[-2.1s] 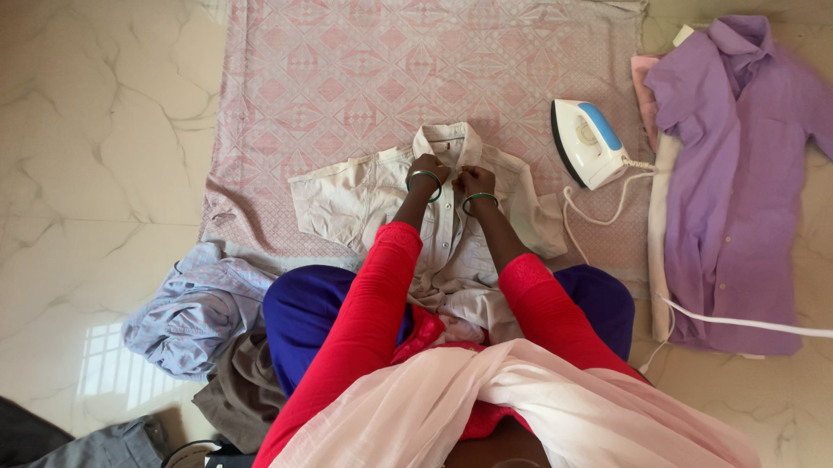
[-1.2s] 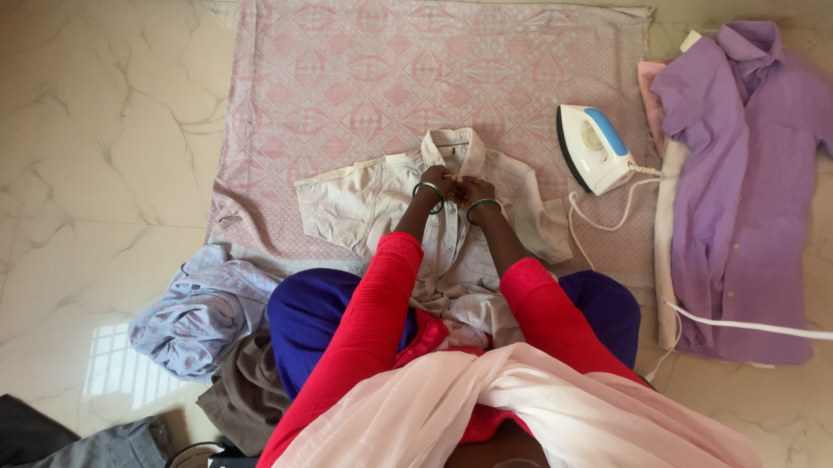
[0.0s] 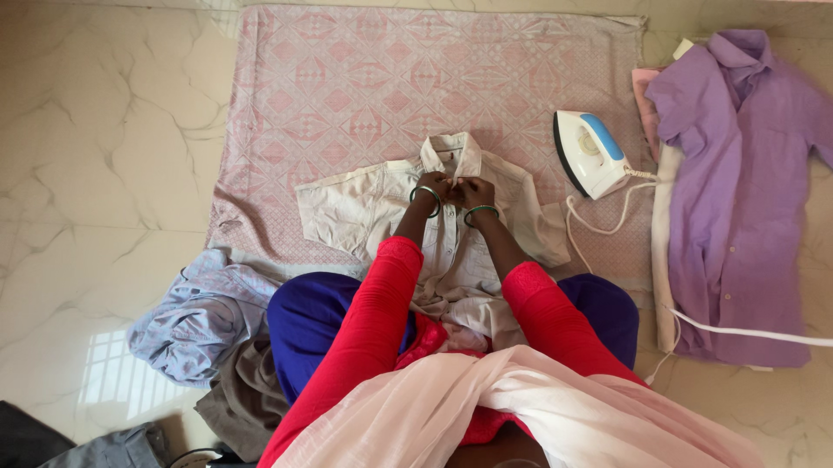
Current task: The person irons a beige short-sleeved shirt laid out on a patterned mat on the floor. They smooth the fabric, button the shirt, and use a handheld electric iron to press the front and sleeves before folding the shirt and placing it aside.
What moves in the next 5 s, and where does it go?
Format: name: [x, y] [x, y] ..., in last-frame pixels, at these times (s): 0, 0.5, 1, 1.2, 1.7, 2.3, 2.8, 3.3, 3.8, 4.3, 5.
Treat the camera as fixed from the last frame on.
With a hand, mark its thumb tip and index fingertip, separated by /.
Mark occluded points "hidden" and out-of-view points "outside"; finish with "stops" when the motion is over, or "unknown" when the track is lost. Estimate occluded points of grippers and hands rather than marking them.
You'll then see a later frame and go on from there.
beige short-sleeved shirt: [452, 241] [452, 243] [452, 244] [453, 243] [451, 244] [448, 244] [447, 243] [447, 241] [454, 214] stops
left hand: [458, 174]/[455, 173] [457, 177]/[458, 180] [456, 180]/[449, 183] [455, 182]/[450, 185] [457, 184]/[452, 187] [453, 190]/[447, 184] [452, 187]/[436, 180] [458, 187]/[446, 174] [448, 265]/[445, 248] [449, 250]/[449, 237] [442, 239]/[446, 223]
right hand: [458, 179]/[455, 180] [449, 184]/[453, 185] [454, 186]/[460, 188] [460, 185]/[455, 187] [450, 192]/[459, 190] [454, 195]/[455, 191] [453, 195]/[454, 191] [464, 189]/[466, 185] [472, 250]/[459, 228] [463, 238]/[459, 233] [469, 230]/[468, 230]

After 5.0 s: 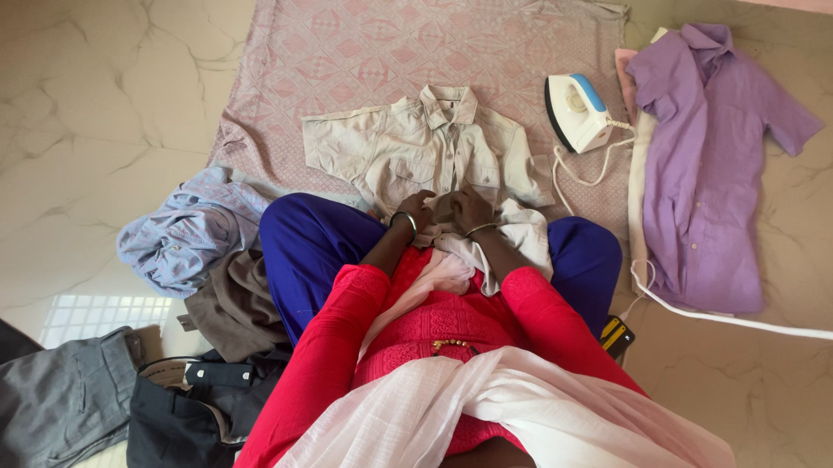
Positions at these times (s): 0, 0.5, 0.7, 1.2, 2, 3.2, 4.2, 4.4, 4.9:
beige short-sleeved shirt: [442, 179] [444, 180] [442, 180] [438, 179] [439, 190] [440, 195] [439, 197] [440, 197] [455, 153]
left hand: [426, 209]/[432, 194] [436, 234]/[448, 220] [435, 237]/[448, 227] [437, 244]/[444, 235] [442, 172]/[438, 173] [443, 176]/[436, 174] [398, 142]/[369, 106] [391, 151]/[365, 118] [373, 56]/[361, 48]
right hand: [455, 202]/[454, 202] [459, 199]/[461, 197] [458, 178]/[465, 163] [450, 156]/[454, 153] [439, 173]/[449, 170] [438, 177]/[443, 175] [477, 143]/[503, 113] [480, 146]/[504, 119] [520, 55]/[535, 45]

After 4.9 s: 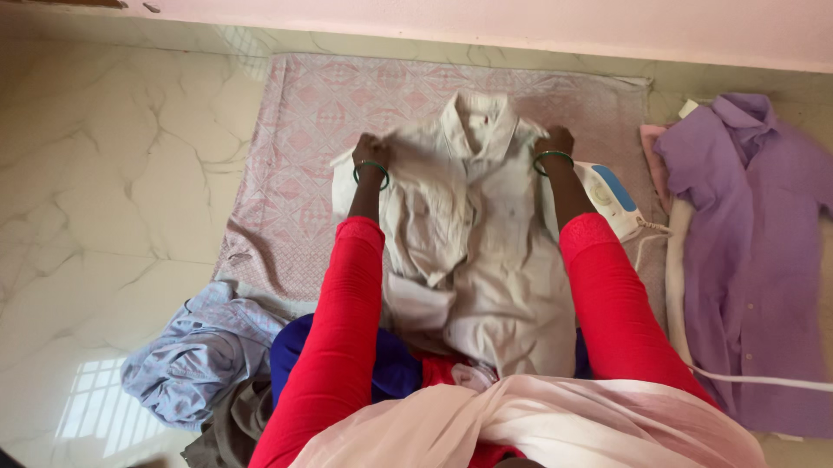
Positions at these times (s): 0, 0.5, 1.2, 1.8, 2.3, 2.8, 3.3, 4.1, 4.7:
beige short-sleeved shirt: [471, 227] [469, 217] [461, 195] [468, 195] [471, 200] [468, 201] [470, 199] [466, 225] [468, 220]
left hand: [389, 143]/[377, 136] [431, 261]/[404, 233] [424, 279]/[385, 245] [417, 275]/[422, 255] [445, 268]/[438, 244] [458, 299]/[473, 287] [409, 234]/[401, 235] [456, 209]/[456, 203] [460, 199]/[457, 202]
right hand: [528, 135]/[543, 125] [494, 282]/[508, 253] [507, 273]/[508, 257] [496, 276]/[502, 261] [490, 304]/[507, 303] [497, 306]/[503, 294] [485, 245]/[493, 228] [470, 207]/[473, 200] [472, 204]/[469, 198]

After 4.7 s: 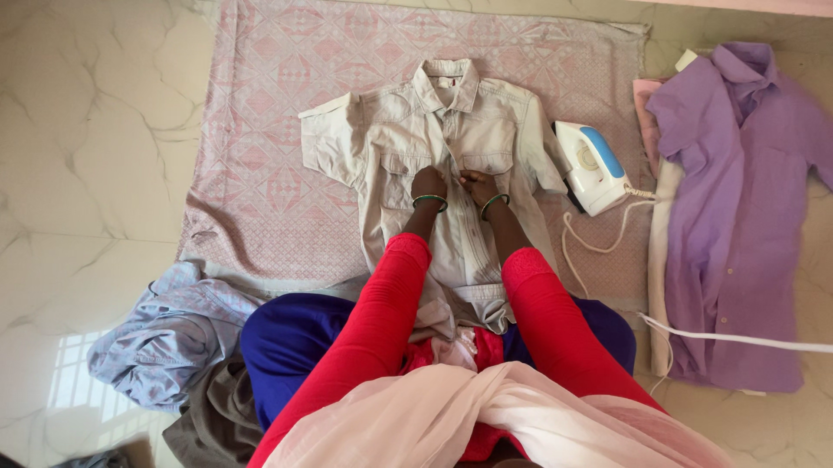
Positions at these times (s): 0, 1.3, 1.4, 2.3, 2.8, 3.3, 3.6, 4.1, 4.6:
left hand: [443, 171]/[440, 174] [447, 172]/[445, 172] [444, 174]/[442, 170] [443, 193]/[444, 177] [447, 195]/[446, 192] [450, 193]/[447, 190] [451, 194]/[448, 192] stops
right hand: [456, 176]/[452, 170] [458, 177]/[452, 176] [458, 176]/[452, 174] [455, 182]/[457, 174] [453, 205]/[452, 199] [458, 200]/[453, 193] stops

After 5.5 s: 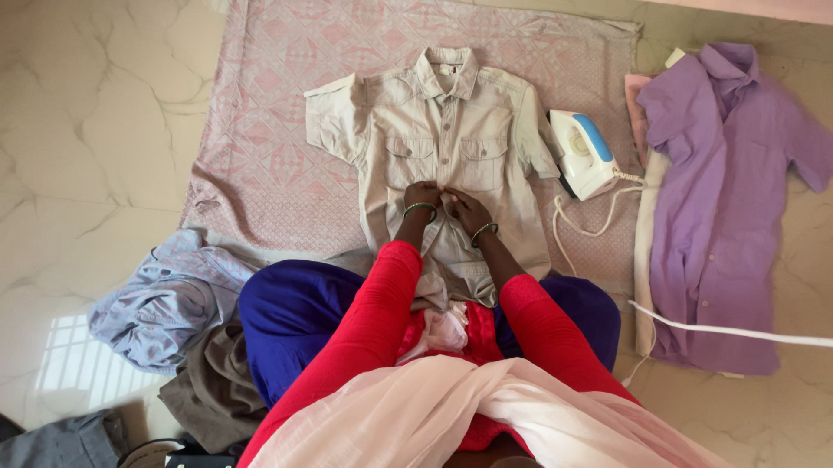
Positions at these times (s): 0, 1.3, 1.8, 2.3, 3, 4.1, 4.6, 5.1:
beige short-sleeved shirt: [445, 175] [442, 161] [444, 160] [437, 157] [436, 155] [451, 165] stops
left hand: [444, 185]/[440, 186] [394, 205]/[391, 214] [398, 205]/[384, 223] [402, 250]/[388, 208] [393, 251]/[391, 242] [368, 251]/[371, 255] [367, 248]/[364, 250] [461, 268]/[466, 248]
right hand: [454, 198]/[447, 189] [515, 244]/[541, 209] [521, 232]/[530, 209] [451, 234]/[448, 226] [474, 243]/[475, 232] [457, 201]/[457, 217] [468, 225]/[476, 221] [471, 265]/[472, 238]

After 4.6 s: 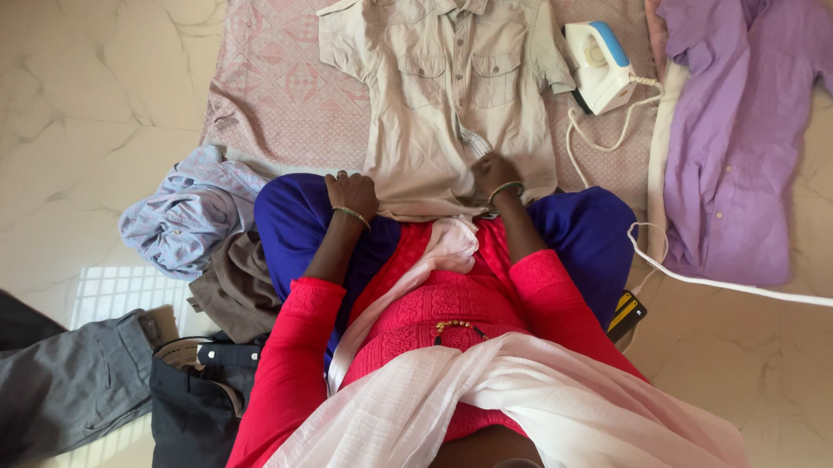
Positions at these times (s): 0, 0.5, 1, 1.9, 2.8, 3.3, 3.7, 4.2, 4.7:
left hand: [367, 193]/[364, 194] [465, 213]/[470, 192] [467, 220]/[451, 217] [459, 155]/[462, 152] [463, 149]/[460, 145] stops
right hand: [474, 168]/[482, 163] [475, 210]/[478, 181] [460, 155]/[467, 140] [468, 147]/[472, 147] [466, 144]/[465, 143] [465, 145]/[462, 147] [463, 152]/[463, 151] stops

